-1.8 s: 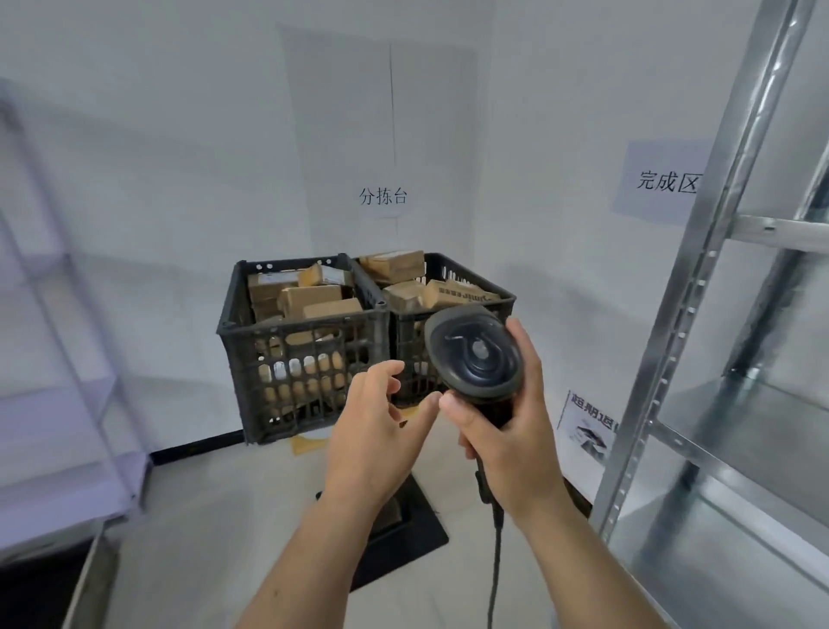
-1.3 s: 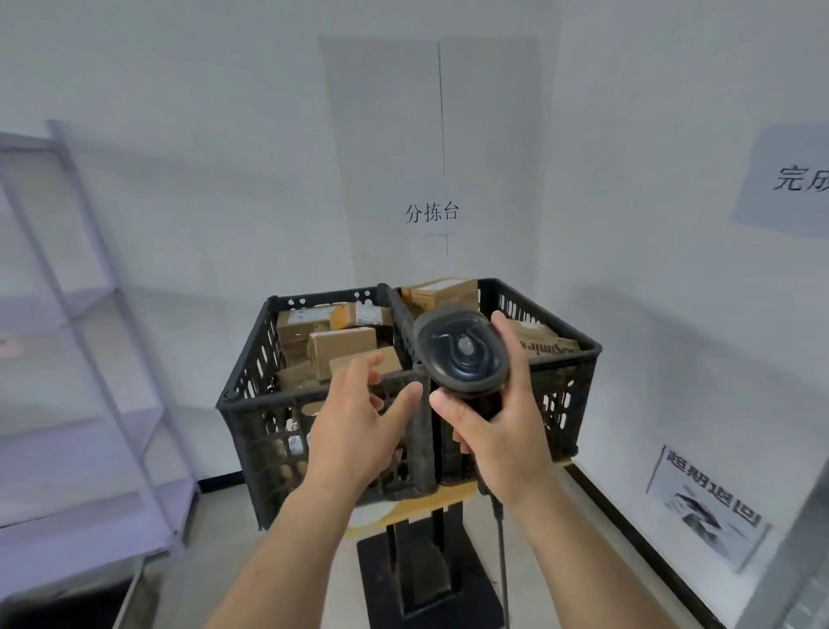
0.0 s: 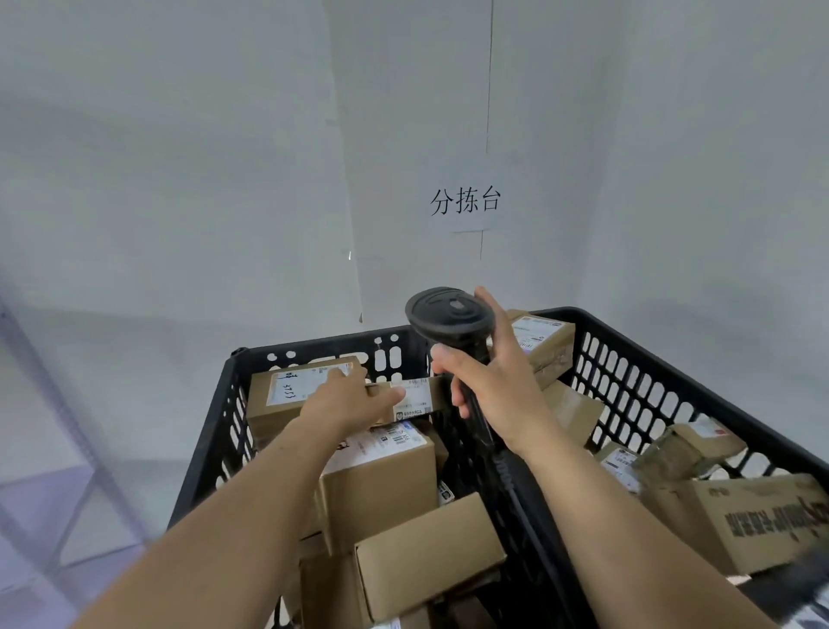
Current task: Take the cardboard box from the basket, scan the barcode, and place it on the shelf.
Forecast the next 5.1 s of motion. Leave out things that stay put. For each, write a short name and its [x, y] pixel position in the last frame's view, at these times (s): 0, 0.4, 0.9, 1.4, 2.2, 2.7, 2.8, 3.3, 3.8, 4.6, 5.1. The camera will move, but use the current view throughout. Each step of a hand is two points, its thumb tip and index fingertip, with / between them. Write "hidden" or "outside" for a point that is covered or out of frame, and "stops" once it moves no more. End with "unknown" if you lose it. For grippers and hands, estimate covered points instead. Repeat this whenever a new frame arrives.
black corded barcode scanner: [453, 331] [460, 330] [433, 376] [446, 385] [446, 384] [624, 519] [684, 572] hidden hidden hidden hidden
small box with yellow tape: [404, 398] [404, 395] [369, 409] [364, 419] [386, 454] [401, 453] [420, 472] [565, 588] outside hidden hidden
left hand: [402, 387]/[364, 368] [402, 406]/[370, 380] [365, 472]/[322, 367] [368, 391]/[329, 400] [380, 475]/[358, 451] [381, 517]/[365, 438] [389, 541]/[385, 458] outside/[532, 549] outside unknown
right hand: [434, 351]/[474, 286] [437, 354]/[481, 283] [406, 405]/[460, 314] [417, 418]/[475, 322] [418, 417]/[475, 320] [613, 587]/[652, 405] outside/[734, 451] unknown

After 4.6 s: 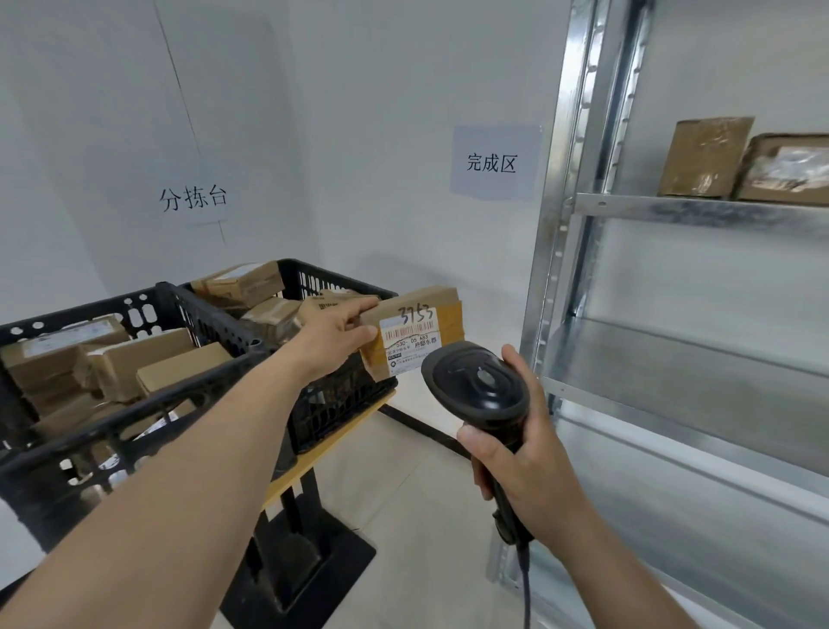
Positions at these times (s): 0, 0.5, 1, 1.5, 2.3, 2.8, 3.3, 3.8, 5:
black corded barcode scanner: [479, 397] [587, 361] [777, 340] outside [666, 134] [665, 145] [667, 148] [663, 156] [369, 278]
small box with yellow tape: [413, 333] [479, 323] [662, 317] [708, 243] [608, 166] [620, 177] [627, 174] [622, 172] hidden
left hand: [372, 331]/[378, 302] [438, 330]/[442, 326] [635, 339]/[606, 285] [674, 264]/[666, 224] [586, 169]/[589, 155] [605, 180]/[596, 175] [604, 174]/[595, 165] [610, 179]/[584, 171] [338, 301]/[300, 281]
right hand: [457, 434]/[503, 344] [524, 395]/[639, 318] [688, 368]/outside [749, 266]/outside [629, 163]/[711, 98] [643, 174]/[705, 106] [651, 176]/[705, 108] [633, 180]/[706, 119] [358, 302]/[384, 243]

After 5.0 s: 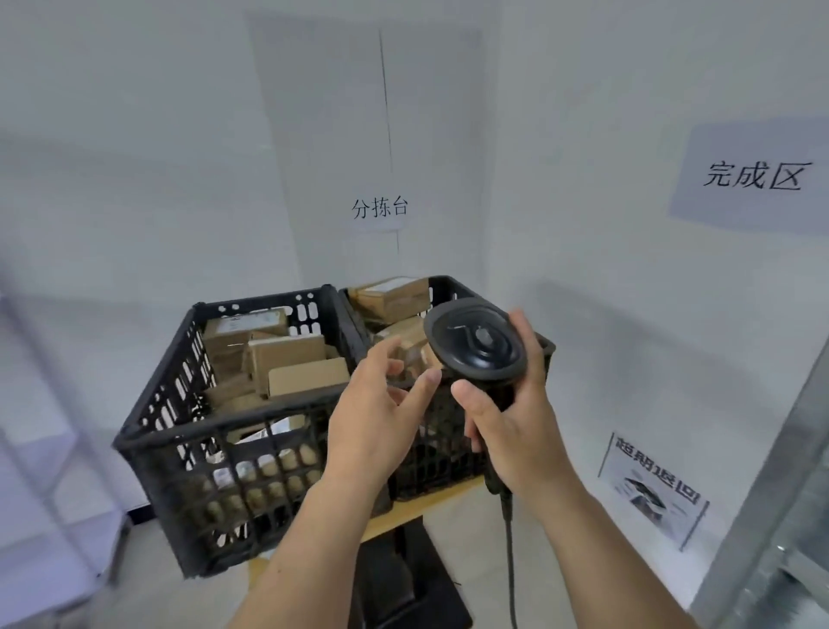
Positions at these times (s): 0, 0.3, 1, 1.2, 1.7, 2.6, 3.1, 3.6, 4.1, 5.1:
black corded barcode scanner: [477, 354] [334, 338] [284, 297] [295, 288] [319, 286] [327, 272] [311, 274] [297, 281] [271, 316] [233, 304]
cardboard box with blue-cornered white label: [285, 355] [285, 355] [285, 355] [285, 355] [290, 352] [288, 359] [269, 362] [265, 342] [250, 304] [248, 305]
left hand: [438, 367]/[403, 327] [321, 355]/[296, 320] [252, 319]/[241, 290] [270, 317]/[259, 289] [286, 325]/[280, 306] [302, 357]/[286, 332] [267, 359]/[261, 343] [242, 363]/[248, 306] [256, 333]/[222, 274] [245, 327]/[222, 271]
right hand: [449, 389]/[515, 302] [300, 367]/[379, 283] [262, 313]/[312, 262] [277, 303]/[320, 256] [304, 292]/[342, 257] [312, 281]/[349, 243] [296, 284]/[335, 243] [281, 292]/[322, 249] [252, 345]/[292, 282] [197, 337]/[265, 265]

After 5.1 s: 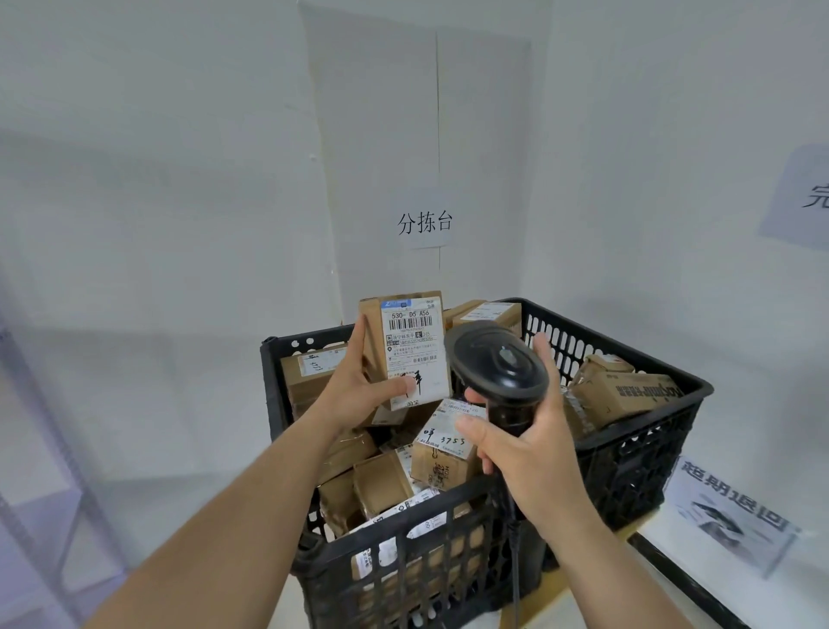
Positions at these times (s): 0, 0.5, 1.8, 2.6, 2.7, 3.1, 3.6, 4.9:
black corded barcode scanner: [501, 377] [699, 400] hidden hidden hidden hidden hidden hidden
cardboard box with blue-cornered white label: [407, 354] [556, 363] hidden hidden hidden hidden hidden hidden
left hand: [413, 384]/[365, 311] [557, 406]/[518, 326] unknown
right hand: [453, 424]/[539, 321] [615, 435]/[791, 345] unknown

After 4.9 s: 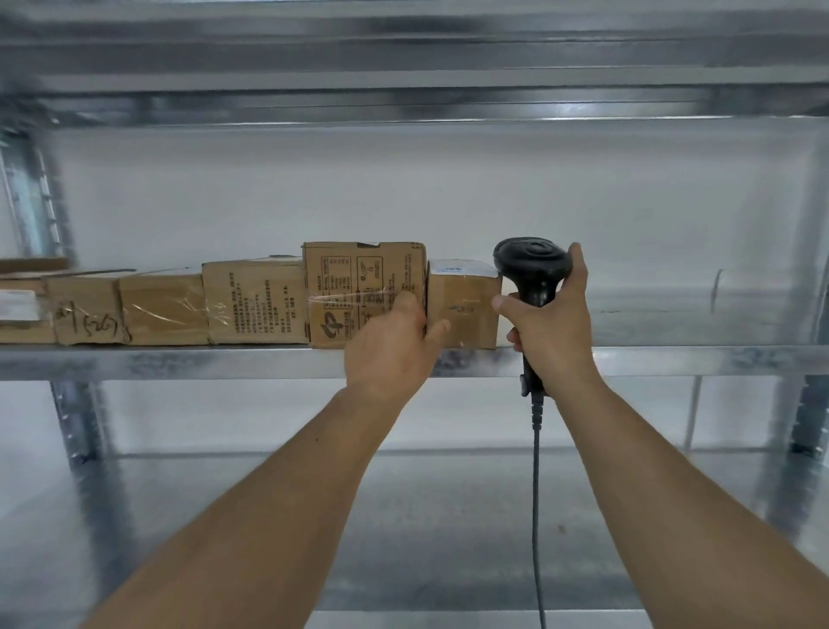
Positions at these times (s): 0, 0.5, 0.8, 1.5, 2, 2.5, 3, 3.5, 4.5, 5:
black corded barcode scanner: [532, 272] [446, 533] outside hidden hidden hidden hidden hidden hidden hidden
left hand: [442, 314]/[417, 323] [343, 565]/[310, 529] outside unknown
right hand: [498, 298]/[572, 240] [403, 613]/[484, 446] outside/[224, 626] unknown

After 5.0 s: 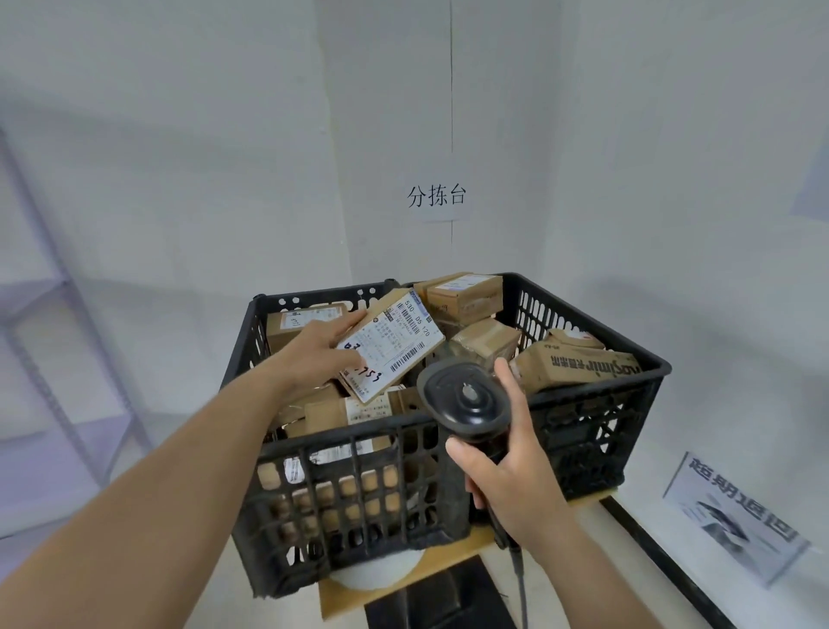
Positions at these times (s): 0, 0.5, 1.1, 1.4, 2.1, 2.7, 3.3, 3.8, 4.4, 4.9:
black corded barcode scanner: [466, 409] [467, 452] [449, 439] [492, 422] [725, 418] hidden hidden hidden hidden hidden
cardboard box with white label marked 3753: [389, 344] [397, 348] [381, 352] [396, 335] [603, 375] hidden hidden hidden hidden hidden
left hand: [361, 365]/[367, 309] [367, 356]/[377, 306] [354, 360]/[366, 312] [377, 349]/[374, 301] [582, 427]/[577, 326] unknown
right hand: [445, 449]/[499, 356] [436, 498]/[503, 391] [424, 470]/[485, 387] [444, 460]/[545, 375] [626, 440]/outside unknown

